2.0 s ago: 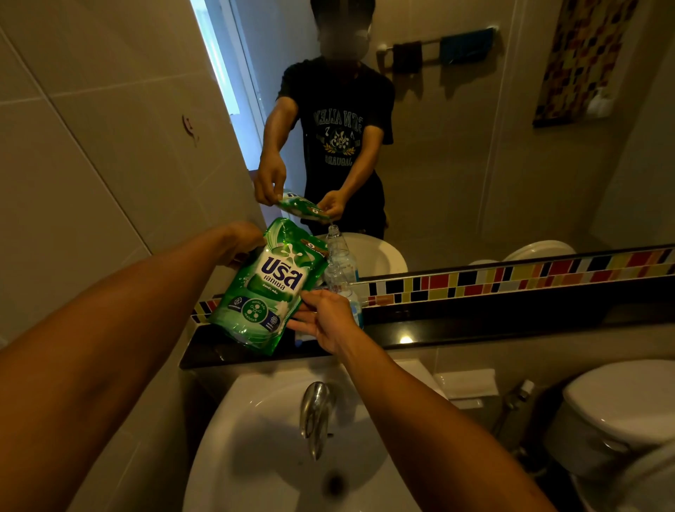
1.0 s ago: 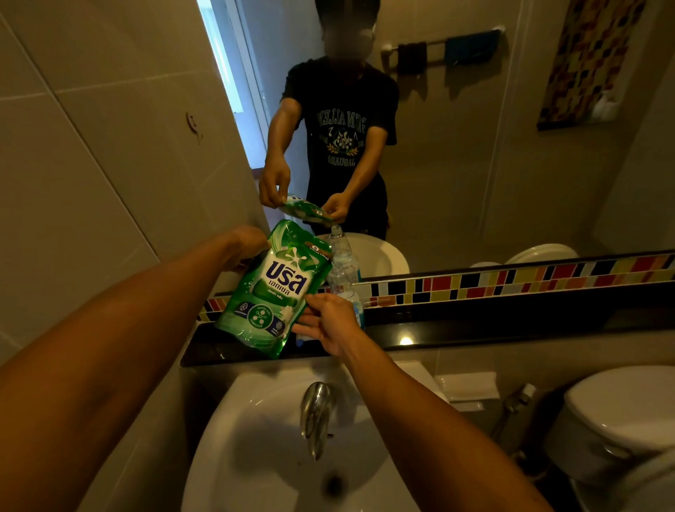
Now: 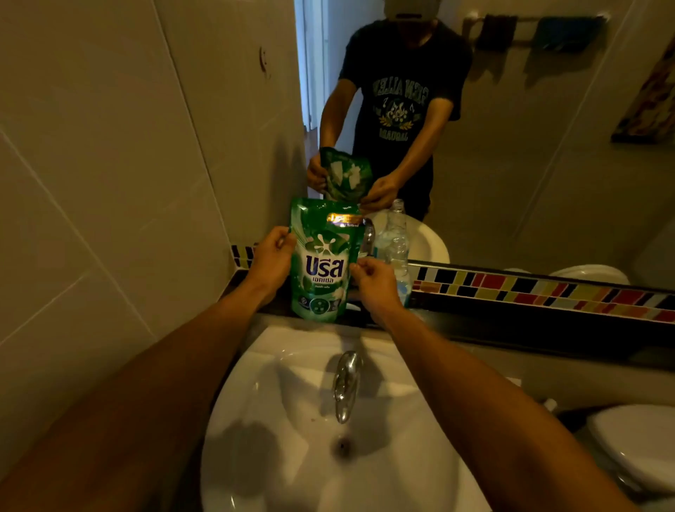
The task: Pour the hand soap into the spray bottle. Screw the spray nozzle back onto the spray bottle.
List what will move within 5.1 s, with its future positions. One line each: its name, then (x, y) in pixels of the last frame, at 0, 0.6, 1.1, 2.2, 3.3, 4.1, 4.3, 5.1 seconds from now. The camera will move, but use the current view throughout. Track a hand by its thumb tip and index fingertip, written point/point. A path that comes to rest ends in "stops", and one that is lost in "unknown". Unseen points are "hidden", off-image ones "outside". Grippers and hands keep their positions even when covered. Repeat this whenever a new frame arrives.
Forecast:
green soap refill pouch: (324, 261) (255, 251) (243, 248) stops
clear spray bottle with blue liquid: (398, 277) (398, 277) (398, 277) (398, 277) (391, 281) (410, 281) (422, 284) (448, 293)
white and blue spray nozzle: (354, 305) (354, 305) (354, 305) (354, 305) (347, 293) (311, 223) (298, 193) (311, 158)
left hand: (292, 236)/(299, 238) (227, 244)/(233, 244) (217, 238)/(225, 238) (297, 293)/(296, 287) (349, 295)/(336, 292) (314, 229)/(306, 221) (303, 198)/(289, 187) (314, 163)/(305, 152)
right hand: (354, 267)/(347, 270) (292, 256)/(289, 262) (282, 256)/(275, 260) (338, 288)/(341, 283) (389, 264)/(394, 250) (404, 255)/(409, 243) (412, 254)/(417, 241) (423, 261)/(428, 250)

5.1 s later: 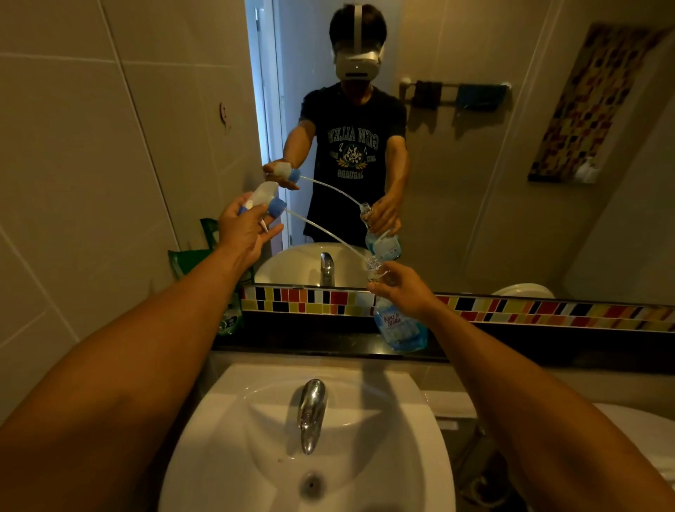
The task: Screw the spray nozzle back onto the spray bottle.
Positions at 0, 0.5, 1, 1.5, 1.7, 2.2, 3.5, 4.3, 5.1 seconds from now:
clear spray bottle with blue liquid: (397, 314) (377, 315) (363, 318) (358, 324) (358, 327) (356, 327) (355, 325) (352, 329) (351, 330)
white and blue spray nozzle: (265, 201) (313, 221) (324, 241) (316, 245) stops
left hand: (268, 205)/(259, 196) (314, 232)/(306, 220) (323, 252)/(317, 239) (332, 258)/(310, 244) (329, 262)/(311, 246) (325, 260)/(308, 247) (332, 258)/(308, 242) (325, 261)/(314, 247) (322, 263)/(312, 248)
right hand: (370, 285)/(374, 276) (347, 288)/(351, 276) (334, 284)/(337, 275) (325, 289)/(331, 276) (324, 291)/(328, 282) (322, 288)/(325, 279) (325, 285)/(326, 276) (322, 290)/(323, 281) (321, 289)/(322, 282)

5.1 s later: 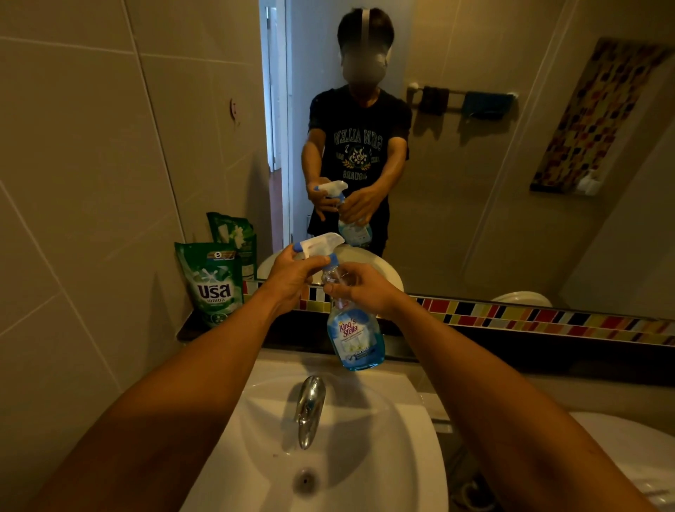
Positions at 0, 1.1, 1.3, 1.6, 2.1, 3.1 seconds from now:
clear spray bottle with blue liquid: (353, 328) (351, 338) (347, 333) (344, 324) (348, 312) (347, 306)
white and blue spray nozzle: (321, 245) (318, 252) (324, 251) (341, 256) (353, 264) (352, 260)
left hand: (328, 260)/(319, 245) (328, 271)/(328, 259) (335, 269)/(333, 255) (314, 282)/(319, 279) (328, 334)/(322, 319) (339, 321)/(337, 306)
right hand: (326, 286)/(327, 279) (326, 294)/(324, 289) (327, 291)/(327, 286) (337, 295)/(340, 286) (346, 296)/(351, 281) (345, 291)/(351, 273)

